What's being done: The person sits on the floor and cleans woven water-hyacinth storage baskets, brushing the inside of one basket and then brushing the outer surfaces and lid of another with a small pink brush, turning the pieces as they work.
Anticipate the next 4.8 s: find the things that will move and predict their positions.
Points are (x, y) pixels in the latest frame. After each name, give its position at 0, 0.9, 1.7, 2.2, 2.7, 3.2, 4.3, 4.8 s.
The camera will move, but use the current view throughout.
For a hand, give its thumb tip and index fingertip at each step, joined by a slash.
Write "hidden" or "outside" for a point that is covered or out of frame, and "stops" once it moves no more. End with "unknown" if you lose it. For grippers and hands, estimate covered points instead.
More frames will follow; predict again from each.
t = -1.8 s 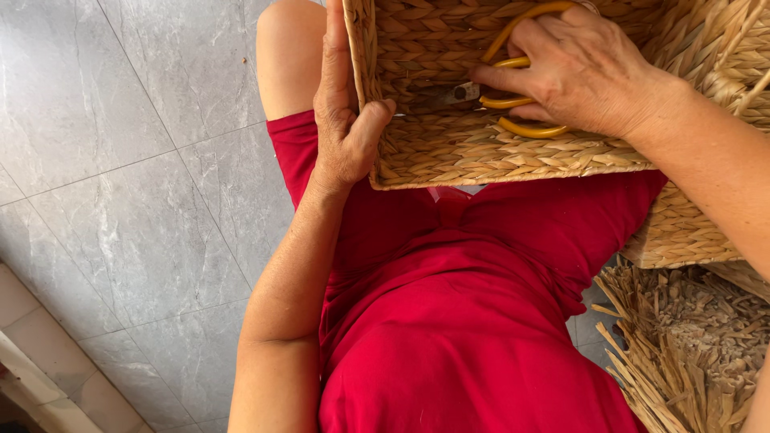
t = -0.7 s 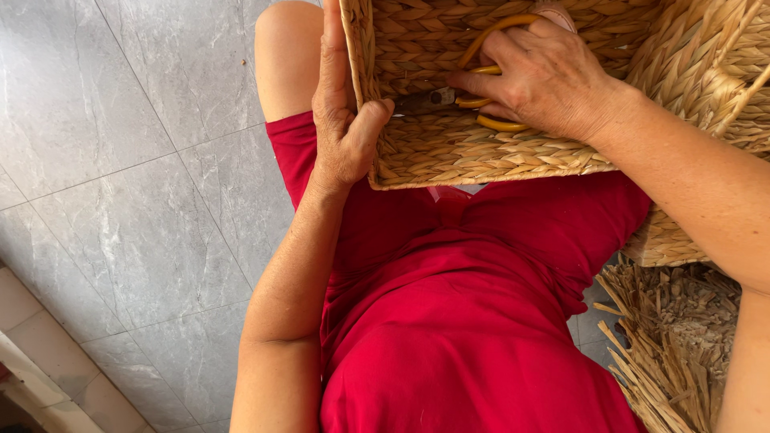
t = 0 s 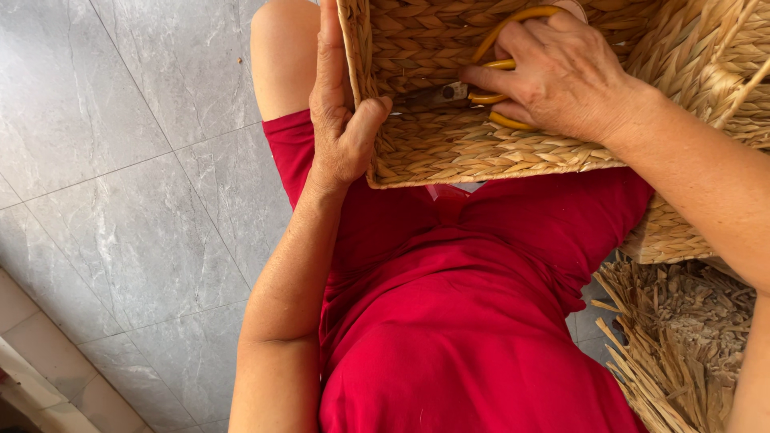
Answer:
woven basket with handle cutouts: (532, 78) (534, 76) (509, 70) (505, 21) (547, 6) outside outside outside
yellow-handled scissors: (487, 82) (473, 86) (695, 75) outside hidden hidden hidden hidden
small pink brush: (570, 10) (570, 10) (570, 10) (570, 10) (570, 10) (519, 31) outside outside
left hand: (379, 109)/(330, 14) (379, 109)/(330, 15) (372, 111)/(318, 5) (347, 115)/outside (350, 90)/outside (384, 59)/outside (445, 196)/(459, 124) unknown
right hand: (499, 114)/(468, 80) (480, 116)/(453, 85) (634, 93)/(671, 31) outside outside (495, 46)/outside outside outside

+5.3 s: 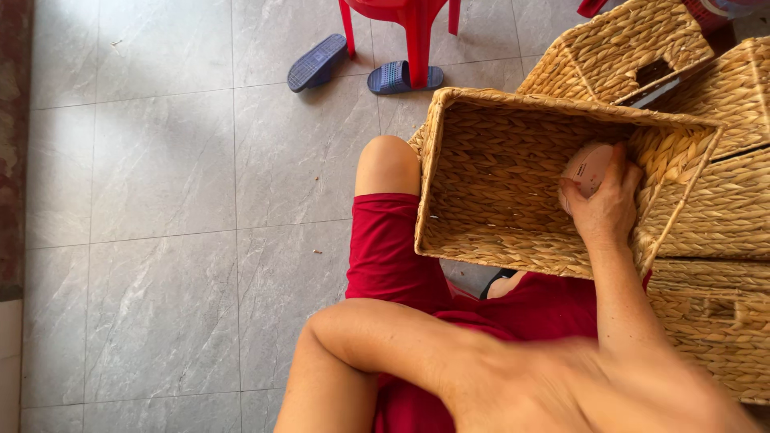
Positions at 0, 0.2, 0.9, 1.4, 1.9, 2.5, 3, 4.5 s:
woven basket with handle cutouts: (556, 180) (556, 180) (546, 182) (538, 190) (531, 195) (530, 197) (529, 194) (524, 182)
small pink brush: (586, 172) (588, 170) (449, 161) (583, 160) (599, 163) (523, 183) (446, 191) (512, 179)
left hand: outside (507, 202)/(483, 147) (417, 208)/(422, 151) (419, 211)/(424, 153) (414, 217)/(419, 156) (413, 217)/(416, 158) (412, 215)/(415, 158) (434, 203)/(427, 148)
right hand: (563, 184)/(624, 142) (564, 188)/(624, 146) (444, 176)/(465, 135) (545, 172)/(593, 144) (556, 173)/(614, 143) (497, 203)/(539, 165) (450, 211)/(470, 172) (503, 195)/(528, 160)

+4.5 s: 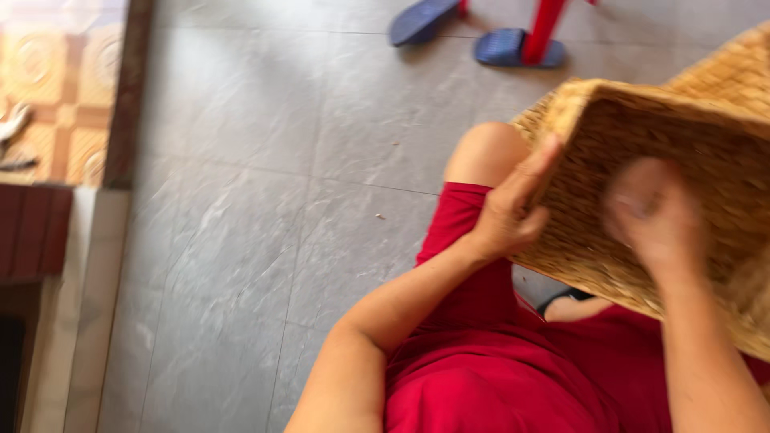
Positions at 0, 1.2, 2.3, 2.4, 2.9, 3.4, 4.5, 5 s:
woven basket with handle cutouts: (656, 204) (699, 241) (693, 246) (696, 246) (691, 248) (691, 250) (704, 245) (744, 227)
small pink brush: (634, 195) (704, 257) (762, 322) (755, 320) (754, 317) (752, 315) (734, 307) (723, 290)
left hand: (535, 204)/(551, 142) (513, 211)/(537, 196) (494, 209)/(516, 193) (496, 209)/(518, 193) (496, 206)/(521, 192) (498, 206)/(523, 194) (499, 207)/(524, 190) (508, 199)/(531, 180)
right hand: (614, 209)/(662, 175) (689, 262)/(768, 241) (735, 347)/outside (726, 344)/outside (721, 343)/outside (718, 342)/outside (702, 327)/outside (698, 305)/outside

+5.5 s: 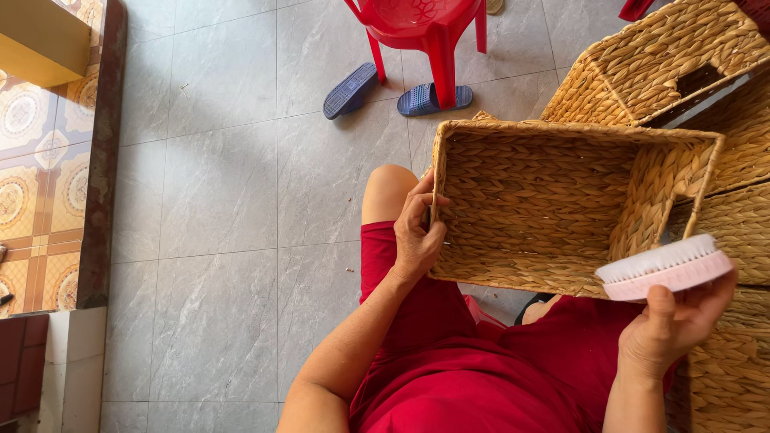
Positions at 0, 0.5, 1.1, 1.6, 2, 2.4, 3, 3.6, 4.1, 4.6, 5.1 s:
woven basket with handle cutouts: (565, 204) (539, 203) (617, 69) (643, 83) (706, 33) stops
small pink brush: (664, 268) (713, 287) (667, 269) (663, 279) (658, 276) (701, 311) (717, 342) (690, 367) (655, 370) (648, 382) (650, 408)
woven basket with handle cutouts: hidden hidden hidden hidden hidden hidden hidden (711, 316) (726, 321) (716, 334) (715, 340)
woven basket with handle cutouts: (731, 373) (731, 373) (731, 373) (731, 373) (731, 373) (731, 373) (731, 373) (731, 373) outside outside outside
left hand: (435, 222)/(445, 203) (438, 227)/(446, 208) (478, 120)/(478, 99) (641, 60)/(627, 46) (588, 136)/(584, 124) (519, 231)/(522, 223) (598, 241)/(609, 235) (745, 313)/(723, 296) outside/(720, 346) (727, 309)/(688, 304) (739, 299)/(715, 297)
right hand: (658, 289)/(728, 257) (725, 305)/outside (671, 289)/(719, 261) (661, 298)/(719, 276) (662, 295)/(712, 267) (726, 327)/(752, 308) (734, 330)/outside (712, 362)/(730, 340) (669, 363)/(696, 347) (655, 372)/(694, 361) (650, 397)/(702, 385)

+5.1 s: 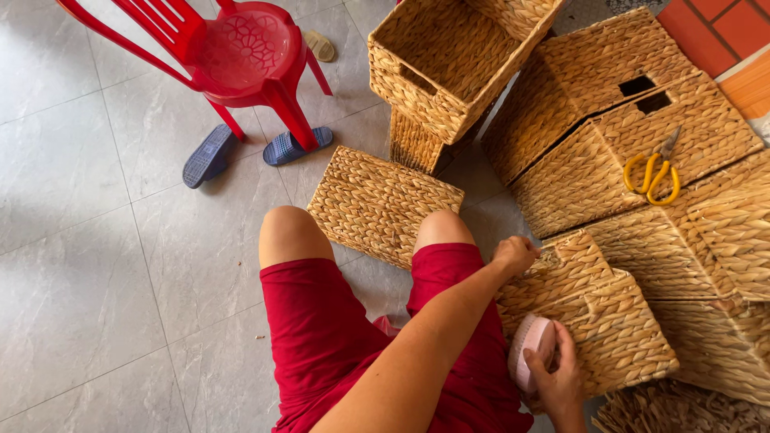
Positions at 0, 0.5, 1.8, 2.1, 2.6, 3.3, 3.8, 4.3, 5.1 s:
small pink brush: (532, 352) (530, 352) outside outside (576, 362) (559, 330) (556, 327) (566, 338) hidden
woven basket with handle cutouts: (553, 279) (545, 290) (555, 298) (578, 297) (638, 304) outside (498, 171) stops
woven basket with handle cutouts: (596, 337) (595, 341) (610, 389) (611, 384) (636, 358) (611, 307) (609, 302) (600, 309) (628, 340)
left hand: (552, 243)/(541, 246) (545, 236)/(535, 241) (543, 224)/(532, 242) (542, 225)/(536, 239) (551, 226)/(544, 240) (635, 56)/(628, 77) (577, 144)/(570, 131) (577, 307)/(552, 315) (532, 261)/(554, 261)
right hand: (527, 343)/(558, 317) (518, 343)/(554, 313) (602, 427)/(613, 395) outside/(631, 412) (584, 348)/(609, 322) (572, 326)/(580, 298) (570, 321)/(575, 295) (588, 339)/(609, 310) (678, 364)/(721, 327)

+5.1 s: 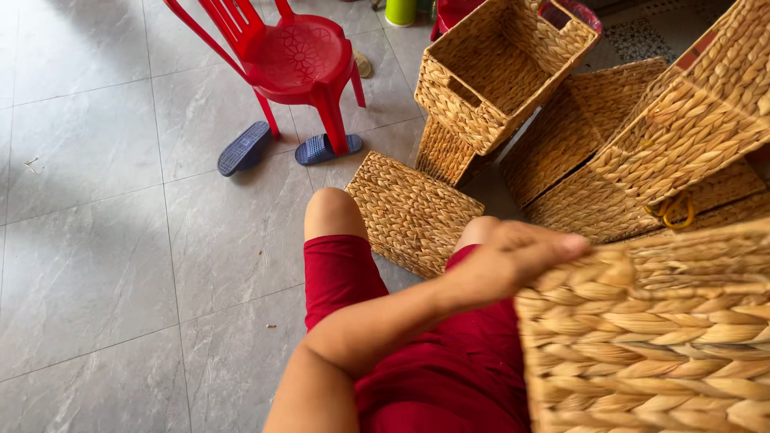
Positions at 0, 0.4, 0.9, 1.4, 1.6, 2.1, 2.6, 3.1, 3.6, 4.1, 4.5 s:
small pink brush: hidden hidden (597, 372) (551, 316) (553, 296) (415, 259) (457, 259) (546, 261) (409, 252) (453, 235) (506, 230)
woven basket with handle cutouts: (650, 337) (565, 279) (492, 244) (450, 245) (451, 249) (455, 249) (458, 245) (453, 251) stops
left hand: (571, 249)/(587, 256) (395, 187)/(410, 220) (367, 171)/(384, 187) (405, 204)/(382, 219) (412, 207)/(396, 218) (409, 196)/(400, 212) (410, 191)/(410, 201) (394, 190)/(391, 213) (378, 186)/(381, 209) (383, 184)/(389, 207) (378, 187)/(390, 209)
right hand: (690, 375)/(731, 345) (670, 356)/(679, 304) (624, 341)/(607, 299) (561, 316)/(587, 278) (553, 301)/(592, 261) (405, 276)/(418, 234) (436, 273)/(462, 232) (523, 260)/(566, 227) (399, 269)/(413, 229) (430, 245)/(464, 208) (487, 240)/(523, 209)

